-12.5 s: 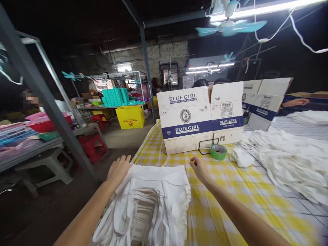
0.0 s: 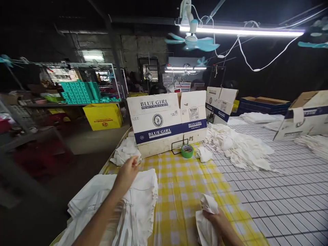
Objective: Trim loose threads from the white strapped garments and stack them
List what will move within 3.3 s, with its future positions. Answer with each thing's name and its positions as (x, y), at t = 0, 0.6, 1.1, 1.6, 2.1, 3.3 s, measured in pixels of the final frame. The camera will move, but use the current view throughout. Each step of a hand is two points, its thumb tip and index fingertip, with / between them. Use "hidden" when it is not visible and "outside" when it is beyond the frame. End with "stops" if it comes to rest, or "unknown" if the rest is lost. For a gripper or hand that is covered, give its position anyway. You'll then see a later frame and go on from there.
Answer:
crumpled white garment: (207, 219) (200, 198) (195, 190) stops
Blue Girl cardboard box: (169, 123) (167, 122) (165, 122) (162, 122) (154, 122) (154, 122)
green tape roll: (187, 151) (187, 151) (187, 151) (187, 149) (186, 150) (175, 151)
left hand: (141, 167)/(140, 159) (139, 143)/(136, 141) (142, 145)/(138, 146) (143, 152)/(140, 153) (134, 160)/(134, 154) (127, 162)/(124, 152)
right hand: (205, 211)/(204, 211) (199, 193)/(199, 196) (198, 152)/(198, 150) (183, 151)/(183, 150) (185, 153)/(185, 151) (137, 175)/(133, 171)

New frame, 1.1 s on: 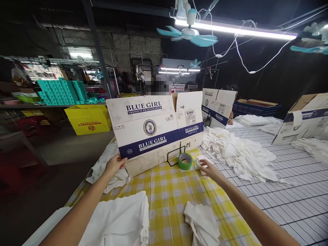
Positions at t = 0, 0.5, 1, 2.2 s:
Blue Girl cardboard box: (159, 130) (155, 133) (141, 137) (141, 137)
green tape roll: (185, 161) (185, 160) (184, 162) (173, 174)
bundle of crumpled white garments: (107, 167) (107, 167) (107, 167) (110, 174)
left hand: (129, 159)/(125, 160) (130, 169)/(127, 170) (119, 180)/(119, 171) (109, 183)/(105, 169)
right hand: (200, 166)/(199, 162) (181, 163)/(181, 162) (183, 166)/(183, 163) (116, 215)/(111, 208)

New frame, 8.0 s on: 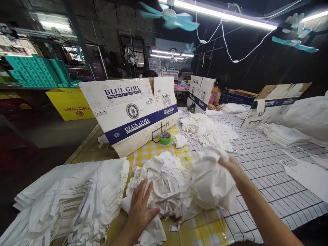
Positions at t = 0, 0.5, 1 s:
left hand: (156, 203)/(152, 182) (172, 163)/(170, 159) (178, 181)/(178, 172)

